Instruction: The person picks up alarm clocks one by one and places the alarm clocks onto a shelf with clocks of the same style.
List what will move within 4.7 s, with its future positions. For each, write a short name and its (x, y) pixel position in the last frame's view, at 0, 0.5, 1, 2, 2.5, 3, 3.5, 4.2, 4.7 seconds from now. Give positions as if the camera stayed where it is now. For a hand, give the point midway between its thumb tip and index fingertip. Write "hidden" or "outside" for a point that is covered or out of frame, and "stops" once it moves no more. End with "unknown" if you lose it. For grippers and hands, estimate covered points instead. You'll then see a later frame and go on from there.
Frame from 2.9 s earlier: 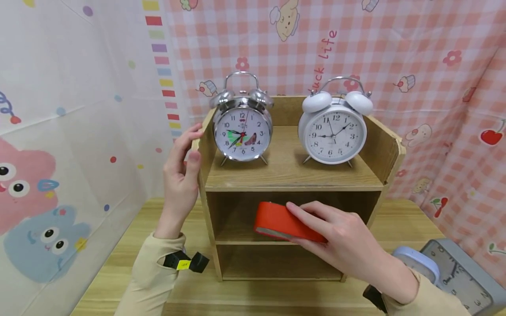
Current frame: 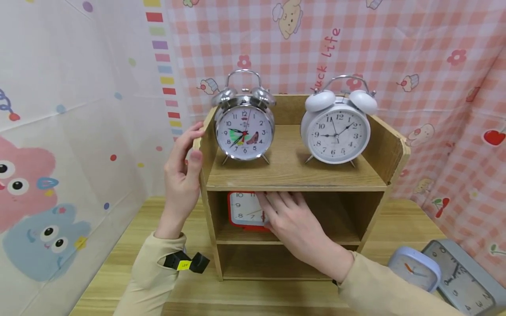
red rectangular alarm clock: (261, 210) (258, 208) (255, 208) stops
right hand: (260, 203) (256, 198) (252, 196) (247, 205) (243, 227) (266, 249) (309, 240) (392, 231) (423, 221)

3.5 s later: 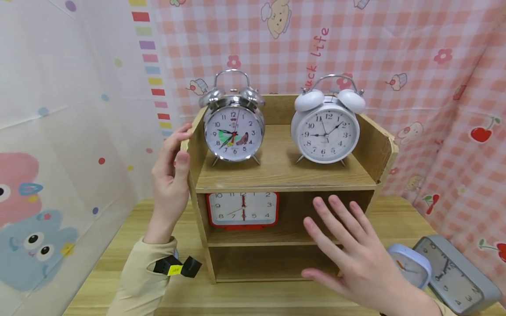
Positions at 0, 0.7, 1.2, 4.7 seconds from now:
right hand: (299, 241) (381, 229) (413, 219) unknown

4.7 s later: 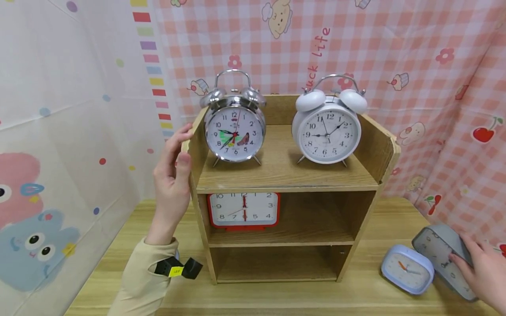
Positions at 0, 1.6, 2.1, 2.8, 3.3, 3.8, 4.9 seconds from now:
gray rectangular alarm clock: hidden (414, 265) (372, 261) (335, 239) (322, 230) (319, 221) (318, 216)

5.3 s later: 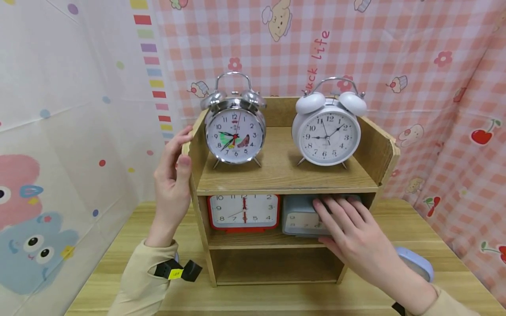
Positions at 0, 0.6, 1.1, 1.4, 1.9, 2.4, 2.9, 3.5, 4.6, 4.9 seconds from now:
right hand: (311, 215) (313, 216) (313, 213) (313, 212) (313, 210) (313, 209) (313, 210) (311, 217) (364, 232) (380, 233)

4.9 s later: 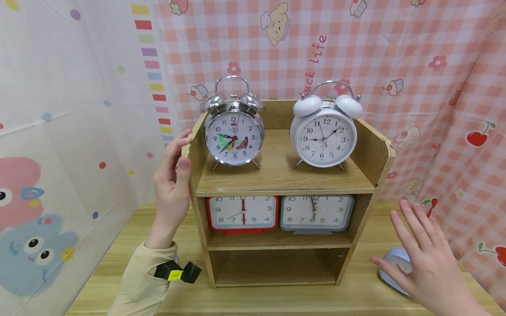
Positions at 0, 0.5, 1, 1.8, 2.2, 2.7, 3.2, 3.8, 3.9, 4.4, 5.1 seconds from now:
small light blue alarm clock: (403, 271) (403, 271) (403, 271) (403, 271) (405, 271) (404, 276) (396, 275) (373, 286) (368, 287) (338, 288) (309, 287)
right hand: (376, 234) (387, 237) (389, 244) (396, 254) (398, 257) (398, 261) (385, 263) (363, 278) (358, 279) (332, 282) (305, 281)

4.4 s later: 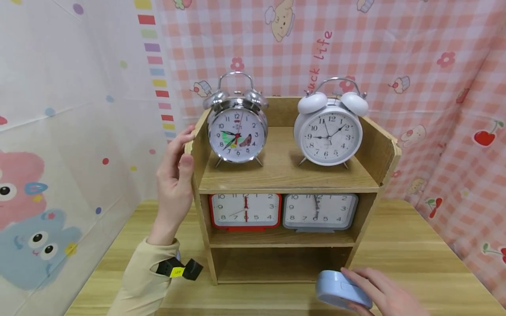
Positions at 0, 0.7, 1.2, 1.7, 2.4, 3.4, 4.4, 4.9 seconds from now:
small light blue alarm clock: (344, 291) (314, 288) (296, 288) (276, 286) (257, 275) (244, 268) (244, 265) (244, 264)
right hand: (334, 281) (307, 280) (290, 282) (272, 278) (254, 268) (242, 261) (245, 253) (246, 252)

